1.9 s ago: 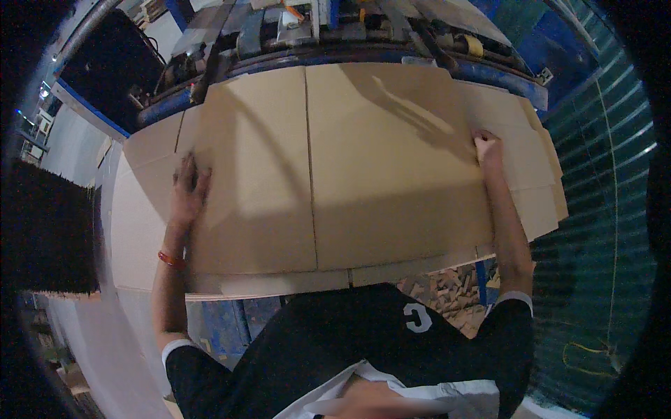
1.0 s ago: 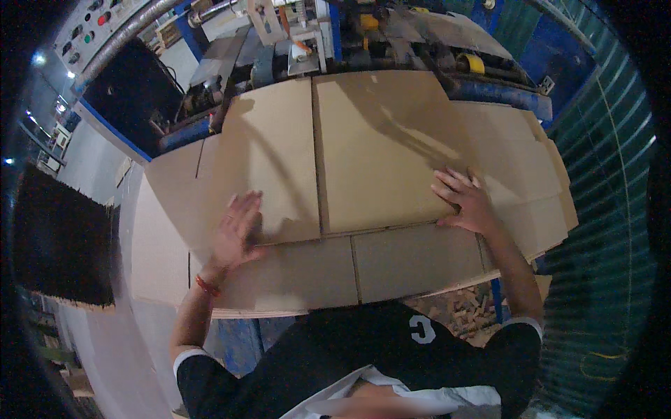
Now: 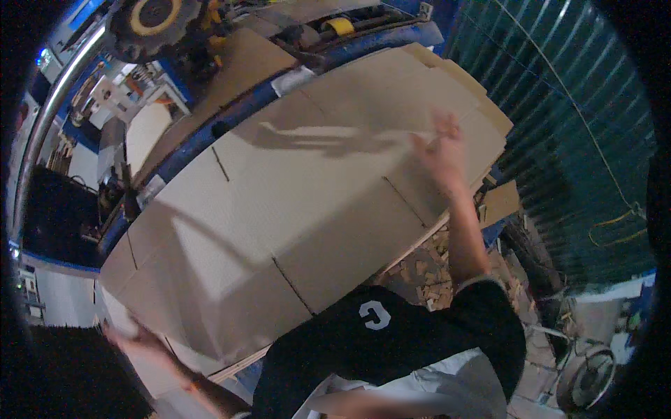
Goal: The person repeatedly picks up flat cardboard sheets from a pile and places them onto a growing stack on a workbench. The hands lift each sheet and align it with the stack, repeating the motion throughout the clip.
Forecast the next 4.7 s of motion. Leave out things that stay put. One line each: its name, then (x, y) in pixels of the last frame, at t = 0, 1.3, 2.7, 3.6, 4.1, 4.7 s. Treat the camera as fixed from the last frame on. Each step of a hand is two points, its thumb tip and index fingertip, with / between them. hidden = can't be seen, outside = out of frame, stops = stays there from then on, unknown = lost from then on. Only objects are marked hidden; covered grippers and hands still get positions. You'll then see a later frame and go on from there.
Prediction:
slotted brown cardboard sheet: (288, 199) (274, 229) (216, 137) hidden hidden hidden
slotted brown cardboard sheet: hidden (428, 125) (428, 125) (285, 218) (256, 265) (248, 220)
left hand: (128, 308)/(108, 315) (191, 360)/(177, 349) (167, 237)/(149, 224) (144, 380)/(142, 386) (170, 372)/(164, 363) (213, 331)/(205, 310)
right hand: (412, 143)/(431, 116) (411, 262)/(392, 259) (314, 149)/(321, 124) (479, 127)/(496, 119) (420, 262)/(412, 255) (381, 238)/(356, 209)

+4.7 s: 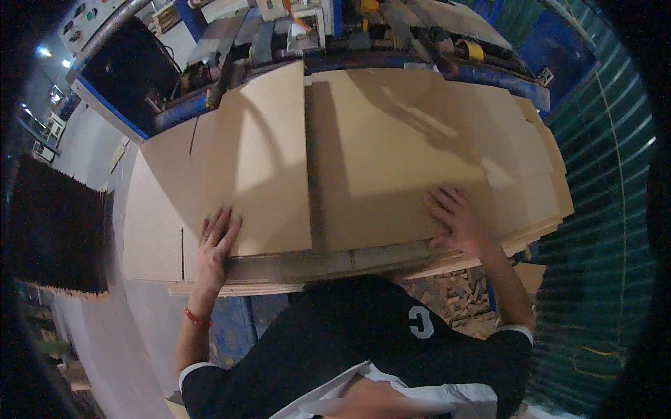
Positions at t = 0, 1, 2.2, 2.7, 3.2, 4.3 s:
slotted brown cardboard sheet: (335, 159) (379, 22) hidden hidden hidden hidden
slotted brown cardboard sheet: (341, 262) (380, 167) (345, 180) (335, 133) (333, 83) hidden
slotted brown cardboard sheet: hidden hidden (516, 179) (516, 179) (516, 179) (287, 177)
left hand: (234, 242)/(241, 218) (138, 252)/(133, 259) (248, 264)/(259, 242) (244, 202)/(249, 169) (263, 120)/(258, 97) (126, 271)/(130, 265)
right hand: (432, 240)/(426, 203) (507, 212)/(528, 207) (428, 266)/(416, 256) (419, 209)/(416, 167) (419, 125)/(421, 104) (543, 200)/(548, 200)

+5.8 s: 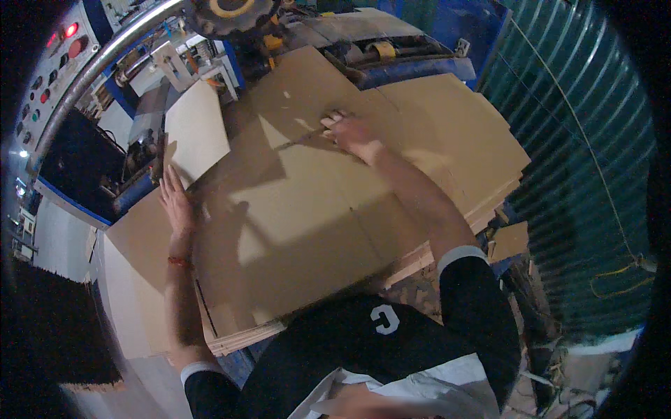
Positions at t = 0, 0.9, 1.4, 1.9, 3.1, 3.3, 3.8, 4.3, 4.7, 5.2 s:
slotted brown cardboard sheet: (315, 204) (238, 185) (272, 247) (319, 213) (258, 148) (259, 121) (264, 82) hidden hidden hidden
slotted brown cardboard sheet: hidden (129, 327) (129, 327) (129, 327) (129, 327) (129, 327) (317, 200) (289, 211) (273, 229) (270, 216)
left hand: (185, 192)/(169, 165) (281, 307)/(259, 284) (136, 354)/(136, 333) (143, 333)/(140, 324) (200, 231)/(204, 200) (193, 193)/(180, 166) (127, 325)/(118, 332) (122, 348)/(122, 340) (160, 333)/(154, 324) (228, 309)/(234, 279)
right hand: (327, 141)/(323, 123) outside (415, 287)/(447, 250) (510, 205)/(520, 194) (369, 171)/(359, 148) (350, 146)/(351, 127) (457, 195)/(479, 183) (492, 152)/(507, 142) (436, 242)/(432, 224) (382, 256)/(364, 242)

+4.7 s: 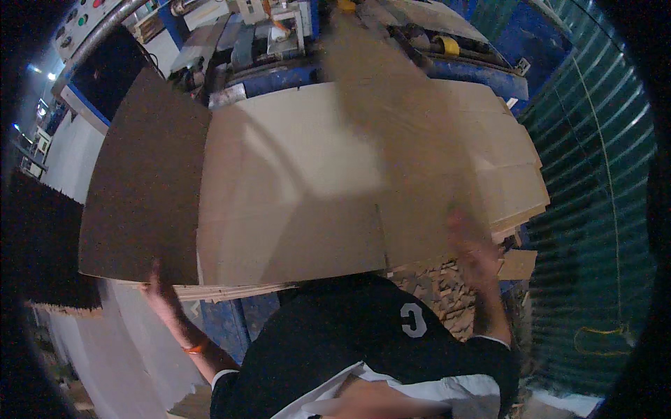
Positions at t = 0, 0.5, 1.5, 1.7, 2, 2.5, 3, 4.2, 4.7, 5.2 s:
slotted brown cardboard sheet: (325, 178) (327, 164) (325, 31) (325, 31) hidden hidden hidden hidden hidden hidden
slotted brown cardboard sheet: (503, 157) (503, 157) (503, 157) (371, 166) (358, 166) (326, 166) (328, 175) (351, 33) hidden hidden
left hand: (158, 267)/(154, 256) (240, 255)/(257, 225) (136, 241)/(114, 240) (134, 264)/(120, 266) (115, 270)/(106, 267) (108, 257)/(110, 253) (218, 271)/(217, 248) (162, 199)/(138, 187) (115, 280)/(113, 279) (88, 271)/(94, 262)
right hand: (467, 239)/(470, 220) (409, 239)/(396, 220) (483, 192)/(503, 183) (483, 200)/(502, 194) (491, 200)/(511, 196) (532, 184)/(543, 175) (426, 258)/(414, 247) (476, 181)/(477, 150) (511, 222)/(526, 212) (533, 186)/(543, 188)

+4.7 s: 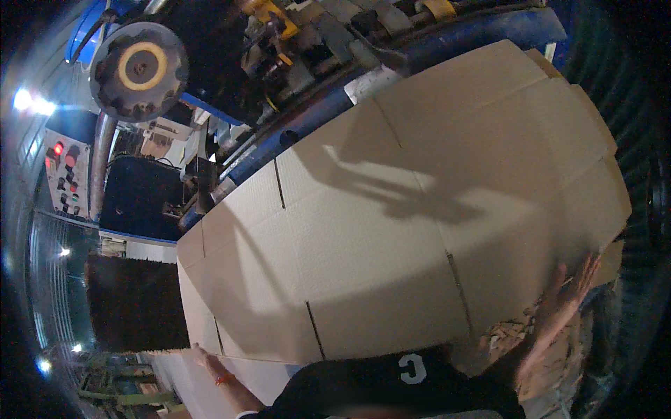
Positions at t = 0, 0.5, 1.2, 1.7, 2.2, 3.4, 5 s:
slotted brown cardboard sheet: (362, 225) (324, 246) (321, 250) (277, 179) (254, 117) hidden hidden
slotted brown cardboard sheet: hidden hidden (520, 226) (520, 226) (520, 226) (247, 334) (219, 112)
left hand: (194, 341)/(194, 339) (169, 341)/(172, 335) (271, 337)/(274, 320) (244, 255)/(233, 233) (195, 290)/(176, 290) (200, 349)/(193, 340) (211, 321)/(203, 332)
right hand: (569, 266)/(591, 250) (600, 216)/(616, 208) (419, 328)/(396, 320) (370, 217)/(352, 179) (503, 212)/(544, 183) (520, 347)/(551, 330) (556, 231)/(578, 222)

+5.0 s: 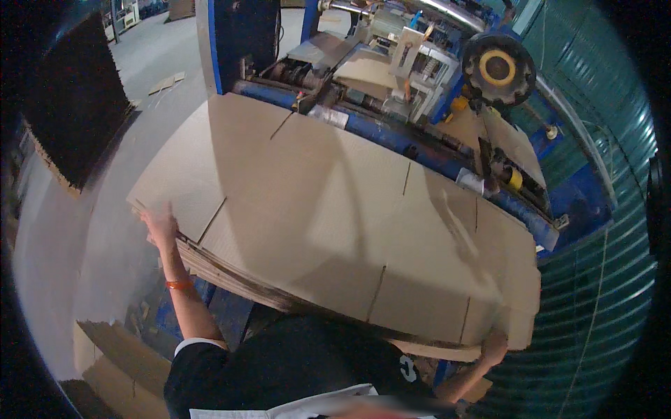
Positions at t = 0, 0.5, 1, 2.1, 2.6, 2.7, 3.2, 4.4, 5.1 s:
slotted brown cardboard sheet: (341, 215) (348, 222) (400, 235) (398, 254) (406, 211) (410, 192) (436, 139) hidden hidden
slotted brown cardboard sheet: hidden hidden hidden (512, 296) (512, 296) (512, 296) (512, 296) (396, 249) (395, 206)
left hand: (169, 192)/(142, 192) (146, 182)/(126, 177) (143, 166)/(121, 167) (247, 257)/(262, 237) (293, 234)/(321, 214) (306, 213)/(331, 187) (248, 153)/(238, 120) (164, 211)/(163, 195) (280, 222)/(312, 200)
right hand: (497, 319)/(506, 324) (500, 323)/(511, 323) (540, 309)/(548, 310) (423, 341)/(419, 329) (428, 295)/(438, 266) (432, 274)/(444, 243) (487, 279)/(506, 273) (484, 348)/(501, 342) (413, 292)/(427, 261)

